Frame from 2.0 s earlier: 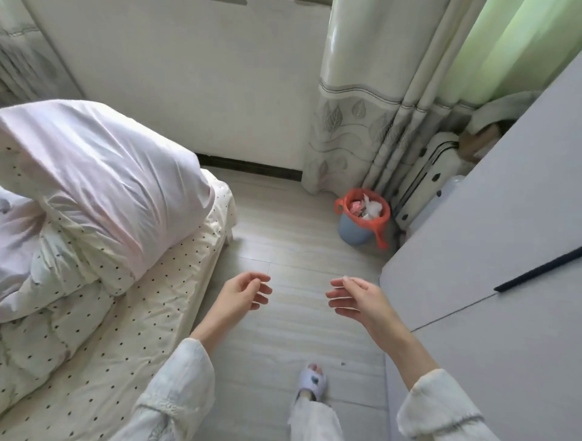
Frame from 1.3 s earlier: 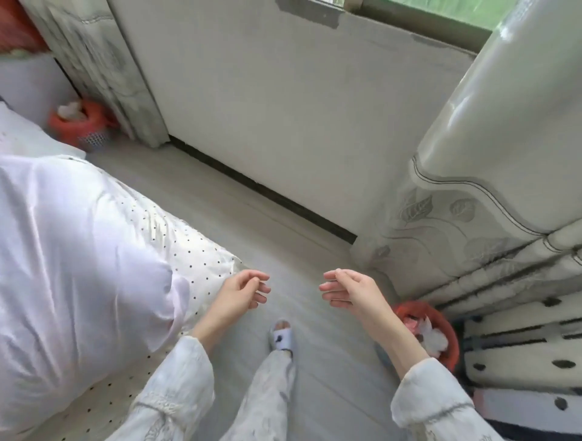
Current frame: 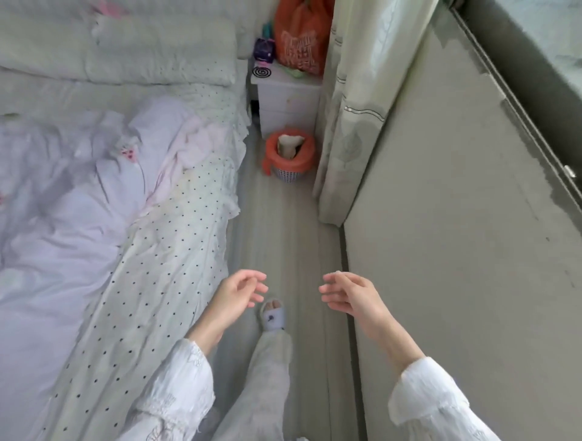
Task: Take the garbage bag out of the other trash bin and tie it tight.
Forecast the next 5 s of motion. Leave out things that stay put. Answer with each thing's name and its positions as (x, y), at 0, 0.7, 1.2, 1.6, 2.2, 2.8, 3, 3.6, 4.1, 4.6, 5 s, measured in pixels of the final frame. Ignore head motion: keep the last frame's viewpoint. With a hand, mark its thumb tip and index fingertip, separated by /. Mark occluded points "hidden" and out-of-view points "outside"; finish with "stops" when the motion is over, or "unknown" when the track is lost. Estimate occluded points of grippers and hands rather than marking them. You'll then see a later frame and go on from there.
red plastic garbage bag: (289, 150) (289, 150) (289, 150) (289, 150) (289, 150) (291, 150) (289, 147) (290, 149) (288, 144) (290, 134) (282, 142)
left hand: (252, 278)/(268, 278) (261, 128)/(269, 128) (271, 142)/(276, 141) (274, 170)/(277, 169) (278, 171)/(280, 169) (271, 157)/(271, 158) (266, 144)/(266, 143) (268, 136)/(268, 135) (273, 100)/(275, 100) (280, 92)/(281, 91) (276, 114)/(269, 104)
right hand: (335, 274)/(322, 280) (308, 121)/(302, 126) (296, 140)/(292, 138) (299, 172)/(296, 170) (304, 170)/(300, 170) (305, 161)/(307, 156) (304, 154)/(304, 149) (308, 143)/(311, 146) (301, 94)/(298, 98) (300, 88)/(299, 88) (289, 112)/(298, 100)

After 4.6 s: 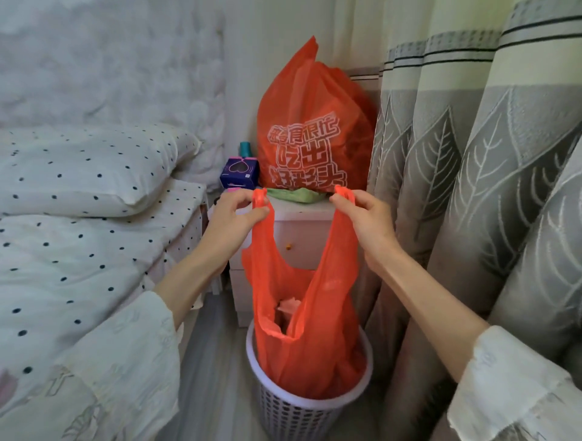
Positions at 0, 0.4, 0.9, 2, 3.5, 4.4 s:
red plastic garbage bag: (305, 327) (284, 349) (271, 349) (297, 369) outside outside
left hand: (270, 209)/(274, 205) (260, 276)/(236, 248) (232, 327)/(202, 308) (262, 321)/(259, 320) (228, 357)/(232, 390) outside
right hand: (331, 194)/(329, 191) (301, 267)/(324, 231) (269, 328)/(301, 279) (315, 304)/(318, 299) (292, 379)/(284, 421) outside

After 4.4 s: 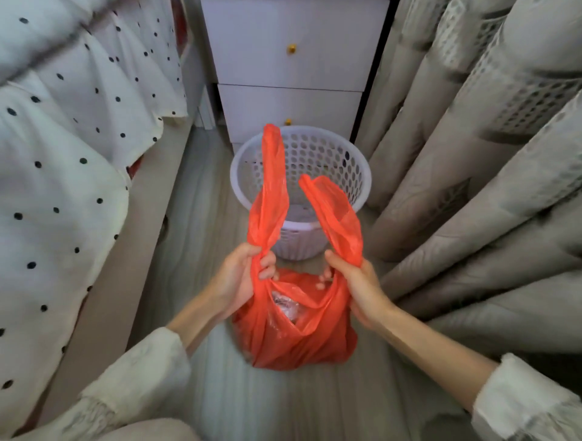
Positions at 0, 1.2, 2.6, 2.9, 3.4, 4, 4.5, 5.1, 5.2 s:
red plastic garbage bag: (296, 320) (296, 323) (293, 321) (293, 321) (291, 313) (286, 319) (293, 318) (284, 305) (287, 308)
left hand: (271, 248)/(276, 247) (286, 293)/(297, 283) (289, 263)/(281, 278) (298, 257)/(294, 279) (288, 264)/(297, 251) (218, 239)/(214, 227) (270, 285)/(244, 291) (241, 276)/(238, 275) (235, 281)/(233, 281)
right hand: (322, 251)/(328, 268) (308, 257)/(318, 284) (335, 232)/(317, 257) (321, 258)/(327, 277) (337, 237)/(322, 233) (355, 238)/(363, 269) (346, 278)/(360, 292) (330, 298)/(361, 313) (337, 301)/(367, 315)

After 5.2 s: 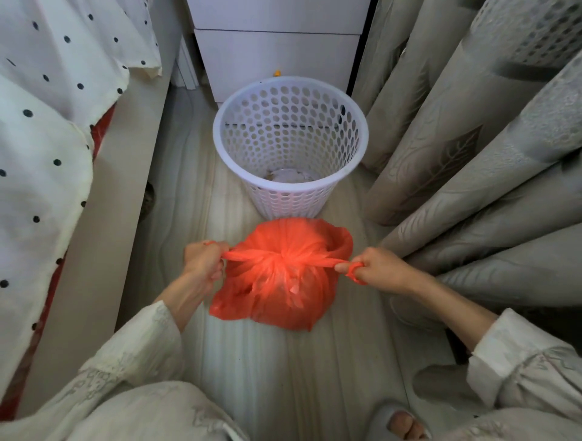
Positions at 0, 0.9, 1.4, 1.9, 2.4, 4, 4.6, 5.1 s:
red plastic garbage bag: (282, 275) (279, 274) (278, 275) (270, 277) (286, 293) (305, 299) (299, 305) (296, 295)
left hand: (226, 250)/(224, 249) (174, 208)/(170, 207) (183, 192)/(169, 197) (252, 219)/(250, 214) (269, 206)/(259, 233) (296, 246)/(290, 275) (306, 284)/(311, 273) (316, 271)/(314, 271)
right hand: (333, 266)/(365, 278) (397, 212)/(365, 232) (328, 244)/(323, 237) (303, 227)/(289, 234) (305, 230)/(305, 247) (307, 259)/(316, 270) (313, 279)/(310, 278) (312, 272)/(314, 265)

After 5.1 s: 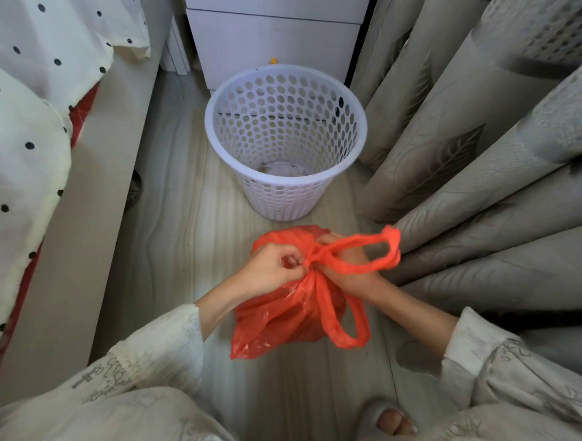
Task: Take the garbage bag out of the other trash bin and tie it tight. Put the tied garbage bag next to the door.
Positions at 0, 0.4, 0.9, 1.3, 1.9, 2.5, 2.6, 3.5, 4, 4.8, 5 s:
red plastic garbage bag: (289, 293) (286, 297) (288, 298) (290, 299) (293, 282) (304, 275) (298, 272) hidden hidden hidden hidden
left hand: (311, 269)/(308, 269) (301, 273)/(303, 270) (300, 269)/(302, 267) (297, 266)/(299, 246) (287, 259)/(279, 261) (276, 268)/(267, 271) (274, 271)/(264, 275) unknown
right hand: (306, 269)/(308, 262) (308, 274)/(302, 260) (303, 264)/(296, 259) (305, 260)/(303, 259) (324, 225)/(315, 232) (359, 223)/(349, 233) (349, 224)/(343, 234) unknown

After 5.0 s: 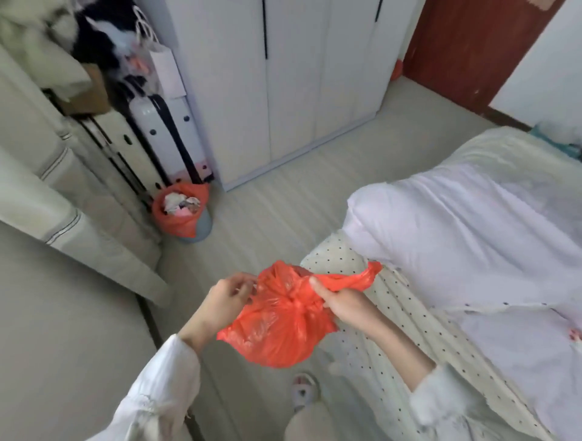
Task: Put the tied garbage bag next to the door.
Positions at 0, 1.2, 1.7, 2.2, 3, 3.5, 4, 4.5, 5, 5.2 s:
red plastic garbage bag: (282, 316) (331, 58) (414, 40) (456, 24) outside (426, 6) (391, 40) (382, 60) (386, 51) (386, 51)
left hand: (249, 281)/(263, 285) (306, 55)/(310, 55) (385, 35)/(390, 34) (438, 14)/(443, 13) outside (415, 9)/(420, 5) (392, 41)/(392, 41) (384, 60)/(384, 62) (395, 46)/(395, 48) (404, 30)/(403, 32)
right hand: (310, 277)/(306, 283) (351, 49)/(348, 46) (426, 30)/(424, 29) (470, 15)/(469, 14) outside (426, 2)/(426, 9) (392, 36)/(390, 42) (381, 54)/(380, 59) (396, 41)/(393, 45) (407, 24)/(404, 28)

